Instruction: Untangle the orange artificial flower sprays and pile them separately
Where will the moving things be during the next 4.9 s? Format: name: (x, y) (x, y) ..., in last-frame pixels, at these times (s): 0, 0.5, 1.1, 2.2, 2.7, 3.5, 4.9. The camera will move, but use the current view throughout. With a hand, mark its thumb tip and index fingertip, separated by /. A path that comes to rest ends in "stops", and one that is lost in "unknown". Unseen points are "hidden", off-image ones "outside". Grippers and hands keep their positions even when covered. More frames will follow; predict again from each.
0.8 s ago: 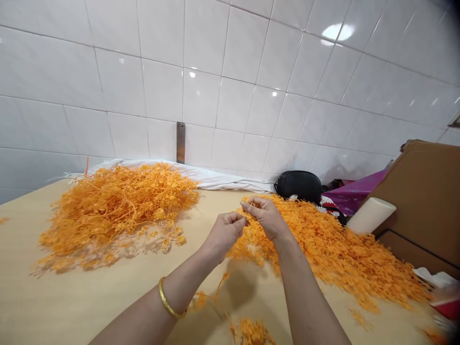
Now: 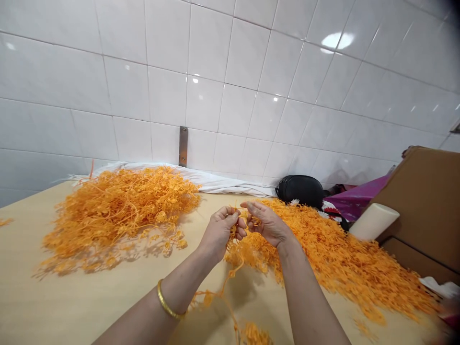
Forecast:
orange artificial flower spray: (231, 275) (222, 283) (221, 293) (223, 291) (230, 284) (230, 285) (231, 292)
left hand: (242, 212)/(238, 215) (242, 203)/(238, 205) (236, 196)/(238, 200) (246, 222)/(243, 225) (252, 226)/(247, 236) (245, 239)/(244, 243) (251, 243)/(247, 246)
right hand: (249, 206)/(245, 208) (271, 197)/(276, 206) (236, 257)/(233, 252) (241, 252)/(238, 248) (256, 236)/(253, 237) (255, 237)/(250, 240) (283, 227)/(281, 235)

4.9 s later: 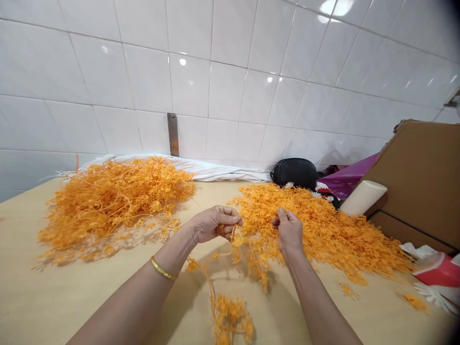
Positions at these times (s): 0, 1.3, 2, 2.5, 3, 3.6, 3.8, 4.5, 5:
orange artificial flower spray: (224, 268) (223, 273) (220, 274) (222, 269) (222, 272) (219, 276) (219, 273) (216, 275) (214, 265)
left hand: (241, 223)/(238, 226) (242, 224)/(233, 224) (238, 219)/(236, 223) (240, 217)/(234, 221) (245, 223)/(236, 229) (242, 231)/(235, 235) (240, 227)/(234, 231) (241, 231)/(229, 231) (222, 212)/(218, 216)
right hand: (274, 207)/(273, 215) (250, 211)/(254, 225) (236, 231)/(235, 225) (244, 221)/(243, 221) (245, 218)/(244, 221) (269, 210)/(269, 211) (258, 214)/(255, 214) (245, 220)/(252, 232) (271, 212)/(267, 210)

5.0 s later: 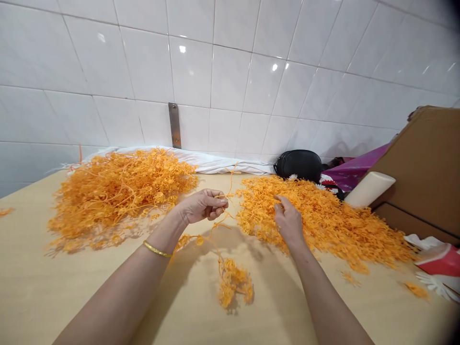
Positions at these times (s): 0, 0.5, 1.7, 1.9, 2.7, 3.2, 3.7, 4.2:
orange artificial flower spray: (220, 253) (217, 243) (205, 217) (206, 228) (211, 228) (213, 230) (218, 233) (223, 234)
left hand: (228, 202)/(223, 206) (224, 196)/(220, 197) (211, 162)/(219, 168) (227, 185)/(227, 187) (217, 175)/(217, 182) (221, 184)/(217, 186) (224, 179)/(223, 190) (219, 185)/(220, 194)
right hand: (277, 204)/(272, 202) (243, 217)/(240, 213) (232, 177)/(230, 176) (234, 174)/(232, 170) (220, 178)/(219, 168) (216, 182)/(211, 184) (261, 171)/(264, 177) (245, 187)/(247, 182)

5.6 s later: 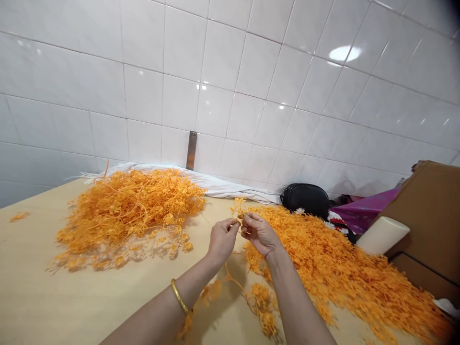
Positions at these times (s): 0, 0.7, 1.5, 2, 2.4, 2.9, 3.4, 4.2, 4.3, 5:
orange artificial flower spray: (229, 274) (228, 284) (231, 286) (228, 290) (230, 294) (230, 296) (229, 298) (229, 298) (229, 297) (227, 313)
left hand: (240, 224)/(242, 228) (239, 217)/(232, 224) (236, 215)/(233, 219) (238, 223)/(234, 226) (239, 224)/(238, 230) (240, 225)/(238, 231) (243, 227)/(243, 231) (247, 230)/(243, 235) (246, 232)/(245, 235) (245, 237)/(244, 242)
right hand: (245, 216)/(246, 217) (238, 218)/(244, 223) (243, 227)/(242, 218) (240, 221)/(244, 222) (266, 218)/(271, 216) (248, 218)/(248, 219) (263, 217)/(265, 217) unknown

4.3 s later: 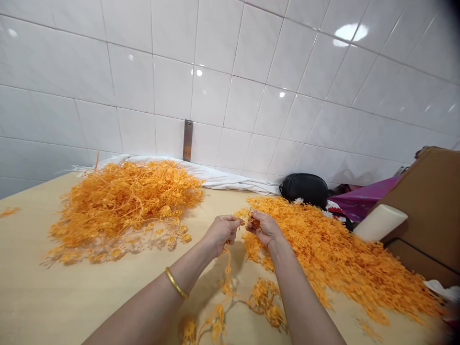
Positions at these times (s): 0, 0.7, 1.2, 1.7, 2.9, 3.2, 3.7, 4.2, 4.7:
orange artificial flower spray: (228, 286) (226, 301) (222, 294) (222, 289) (213, 281) (222, 235) (202, 239) (209, 202) (223, 239)
left hand: (245, 223)/(243, 226) (244, 227)/(243, 232) (235, 212)/(236, 219) (228, 203)/(228, 209) (233, 256)/(235, 262) (222, 218)/(226, 218) (221, 207)/(213, 215) (210, 162)/(212, 182) (238, 215)/(235, 218)
right hand: (255, 207)/(258, 214) (238, 215)/(241, 224) (257, 206)/(260, 210) (233, 252)/(232, 246) (247, 220)/(248, 224) (251, 237)/(262, 252) (241, 241)/(239, 245) (225, 234)/(224, 239) (261, 194)/(251, 198)

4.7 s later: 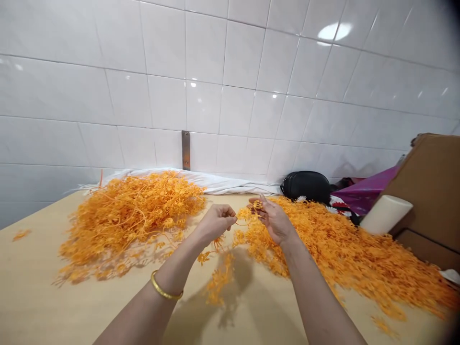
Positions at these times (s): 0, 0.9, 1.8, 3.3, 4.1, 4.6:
orange artificial flower spray: (226, 244) (227, 241) (233, 244) (219, 253) (221, 249) (216, 252)
left hand: (238, 220)/(236, 222) (234, 220)/(233, 225) (233, 220)/(238, 215) (237, 218)/(235, 225) (233, 205)/(228, 217) (239, 215)/(234, 223)
right hand: (260, 197)/(250, 201) (247, 209)/(246, 217) (240, 223)/(240, 223) (254, 202)/(250, 203) (256, 211)/(254, 209) (252, 207)/(255, 216)

